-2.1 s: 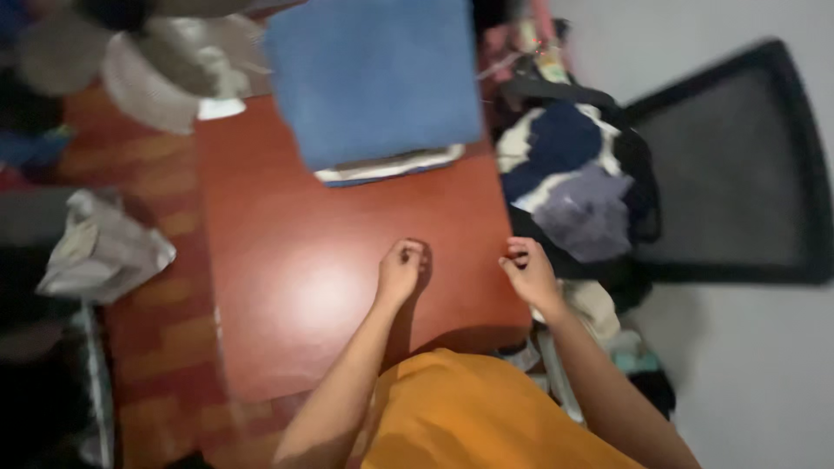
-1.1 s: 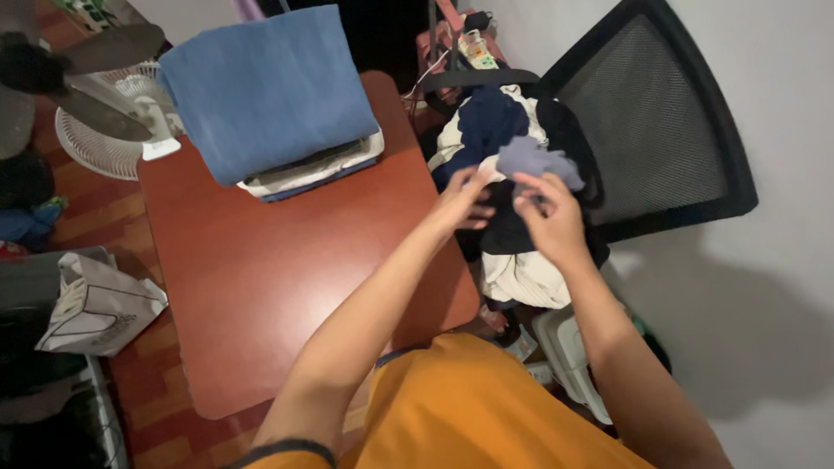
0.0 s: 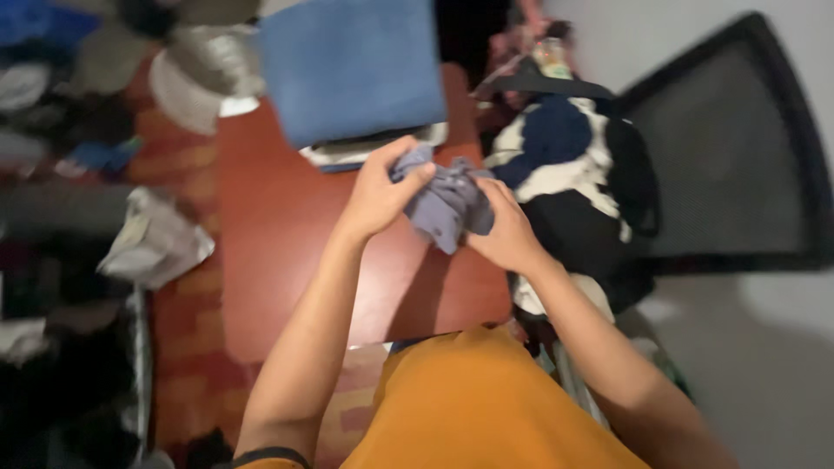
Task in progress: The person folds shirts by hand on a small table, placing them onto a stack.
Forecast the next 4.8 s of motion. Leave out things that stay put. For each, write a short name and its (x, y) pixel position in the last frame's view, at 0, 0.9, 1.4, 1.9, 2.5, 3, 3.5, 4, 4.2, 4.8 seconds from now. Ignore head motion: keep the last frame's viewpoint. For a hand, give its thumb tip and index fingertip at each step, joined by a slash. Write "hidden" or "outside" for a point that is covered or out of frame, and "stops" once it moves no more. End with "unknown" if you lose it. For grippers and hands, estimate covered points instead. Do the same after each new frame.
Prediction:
lavender-gray printed T-shirt: (446, 199) (242, 295) (175, 314) (223, 284) (199, 316) (191, 280) (219, 277) (222, 299) (145, 333) (327, 311)
left hand: (427, 172)/(421, 168) (144, 315)/(135, 302) (52, 286)/(62, 279) (152, 253)/(158, 244) (147, 280)/(145, 279) (38, 307)/outside (27, 281)/(26, 257) (82, 355)/(70, 347) outside (235, 353)/(239, 339)
right hand: (464, 231)/(474, 181) (252, 251)/(253, 239) (199, 310)/(196, 289) (214, 263)/(208, 241) (266, 238)/(264, 231) (269, 222)/(259, 205) (311, 190)/(337, 195) (280, 196)/(257, 184) (263, 168)/(248, 164) (383, 158)/(381, 160)

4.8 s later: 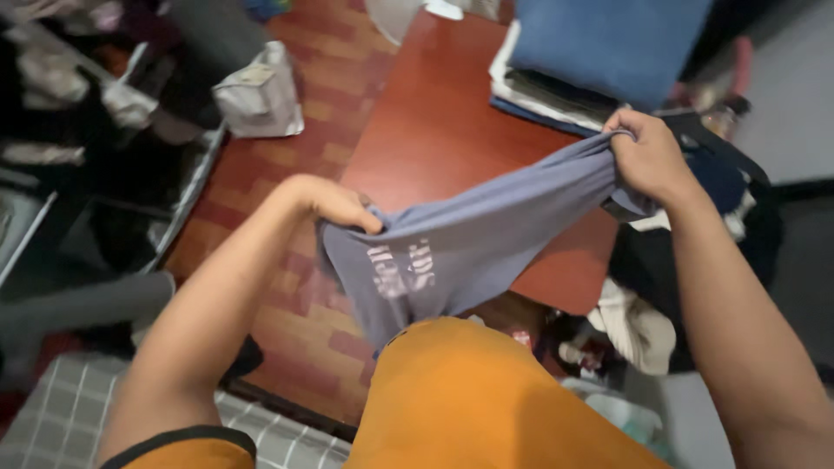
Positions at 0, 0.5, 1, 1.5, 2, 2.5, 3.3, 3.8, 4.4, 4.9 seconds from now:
lavender-gray printed T-shirt: (469, 241) (510, 216) (517, 218) (468, 179) (506, 205) (505, 191) (481, 222) (468, 220) (472, 221) (489, 229)
left hand: (376, 231)/(369, 222) (445, 147)/(454, 148) (444, 155)/(436, 148) (359, 42)/(348, 25) (405, 65)/(408, 54) (395, 28)/(398, 37) (407, 181)/(400, 160) (384, 184)/(379, 160) (549, 325)/(555, 300) (557, 343)/(561, 334)
right hand: (618, 134)/(609, 135) (639, 170)/(664, 162) (649, 180)/(675, 181) (619, 213)/(625, 208) (663, 257)/(668, 272) (643, 188)/(663, 179) (602, 216)/(615, 225) (570, 260)/(594, 252) (626, 238)/(632, 234) (640, 214)/(645, 211)

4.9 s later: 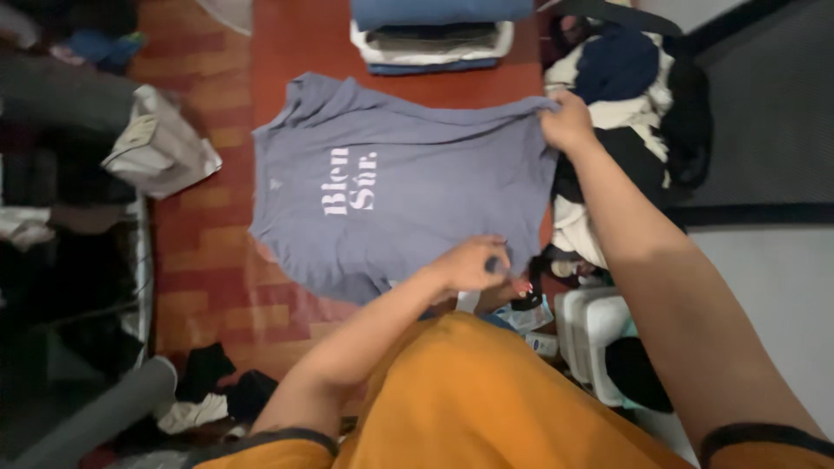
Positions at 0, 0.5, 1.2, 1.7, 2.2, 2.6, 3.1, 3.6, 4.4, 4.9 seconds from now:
lavender-gray printed T-shirt: (404, 189) (411, 198) (402, 203) (392, 202) (407, 220) (406, 226) (409, 222) (409, 198) stops
left hand: (503, 272)/(504, 261) (344, 159)/(333, 141) (324, 103)/(324, 104) (303, 183)/(315, 178) (298, 177)/(278, 174) (276, 169)/(277, 176) (294, 154)/(279, 133) (278, 128)/(254, 104) (268, 180)/(261, 172) (298, 206)/(266, 173)
right hand: (544, 112)/(548, 107) (534, 120)/(540, 110) (531, 127)/(529, 127) (534, 162)/(521, 156) (526, 173)/(531, 161) (531, 197)/(531, 183) (520, 157)/(519, 147) (513, 114)/(529, 105) (517, 126)/(529, 109) (520, 145)/(542, 122)

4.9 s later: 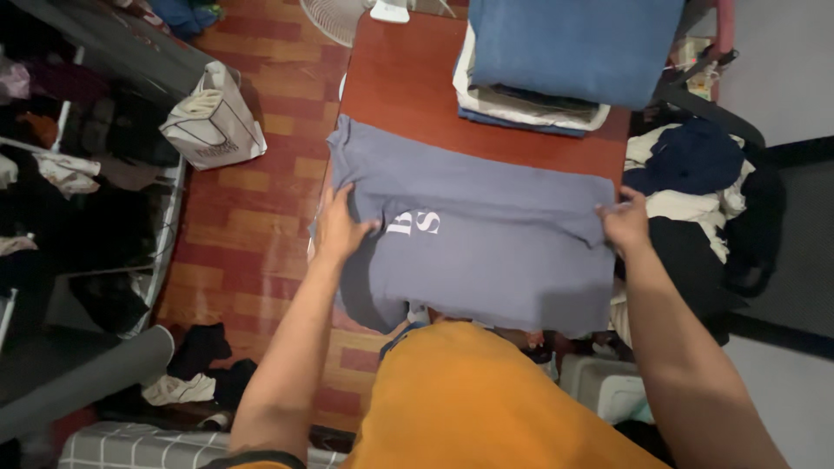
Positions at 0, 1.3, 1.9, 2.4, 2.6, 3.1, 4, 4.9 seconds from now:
left hand: (373, 222)/(349, 184) (361, 161)/(351, 148) (355, 146)/(366, 136) (353, 144)/(354, 136) (346, 153)/(346, 132) (397, 206)/(384, 194) (341, 277)/(311, 280) (368, 312)/(374, 280)
right hand: (595, 206)/(621, 188) (593, 192)/(617, 186) (603, 187)/(604, 173) (603, 187)/(617, 176) (600, 189)/(615, 174) (575, 214)/(615, 179) (540, 277)/(549, 246) (383, 280)/(381, 270)

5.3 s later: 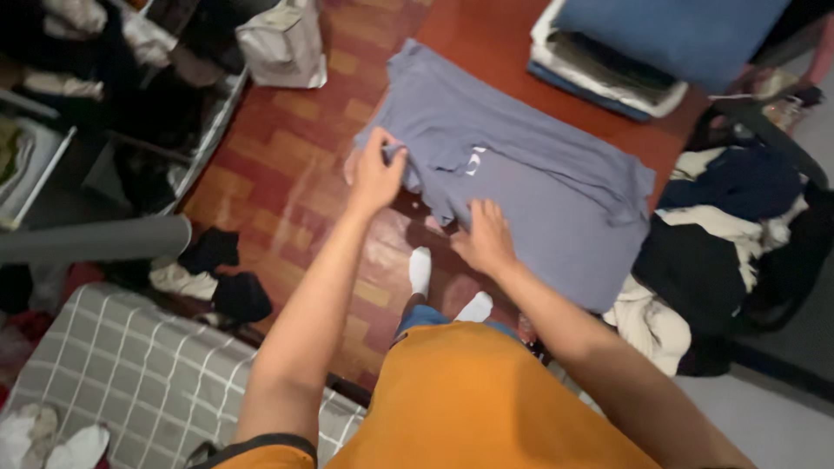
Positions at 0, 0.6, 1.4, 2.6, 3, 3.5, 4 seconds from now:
left hand: (404, 150)/(394, 146) (438, 189)/(428, 148) (405, 142)/(405, 138) (406, 114)/(411, 105) (403, 80)/(401, 77) (456, 51)/(452, 50) (407, 68)/(405, 68)
right hand: (455, 237)/(470, 205) (650, 266)/(646, 250) (633, 246)/(635, 251) (509, 190)/(512, 181) (557, 199)/(566, 193) (627, 230)/(645, 229) (631, 223)/(635, 208)

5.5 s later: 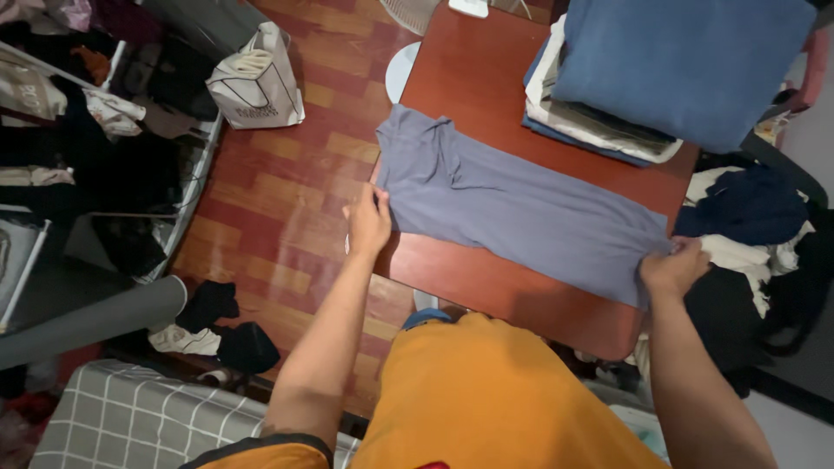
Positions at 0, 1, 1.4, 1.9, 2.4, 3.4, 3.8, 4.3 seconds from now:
lavender-gray printed T-shirt: (521, 208) (521, 215) (516, 204) (513, 206) (517, 205) (503, 199) (507, 194) (520, 198)
left hand: (385, 194)/(380, 194) (418, 150)/(410, 158) (410, 132)/(422, 115) (422, 131)/(412, 125) (408, 143)/(394, 132) (480, 215)/(487, 206) (517, 241)/(520, 237) (524, 260)/(524, 254)
right hand: (654, 252)/(677, 241) (488, 157)/(505, 150) (494, 161)/(500, 151) (501, 170)/(510, 165) (498, 169)/(512, 168) (629, 262)/(656, 259) (634, 254)/(648, 254) (648, 259)/(660, 262)

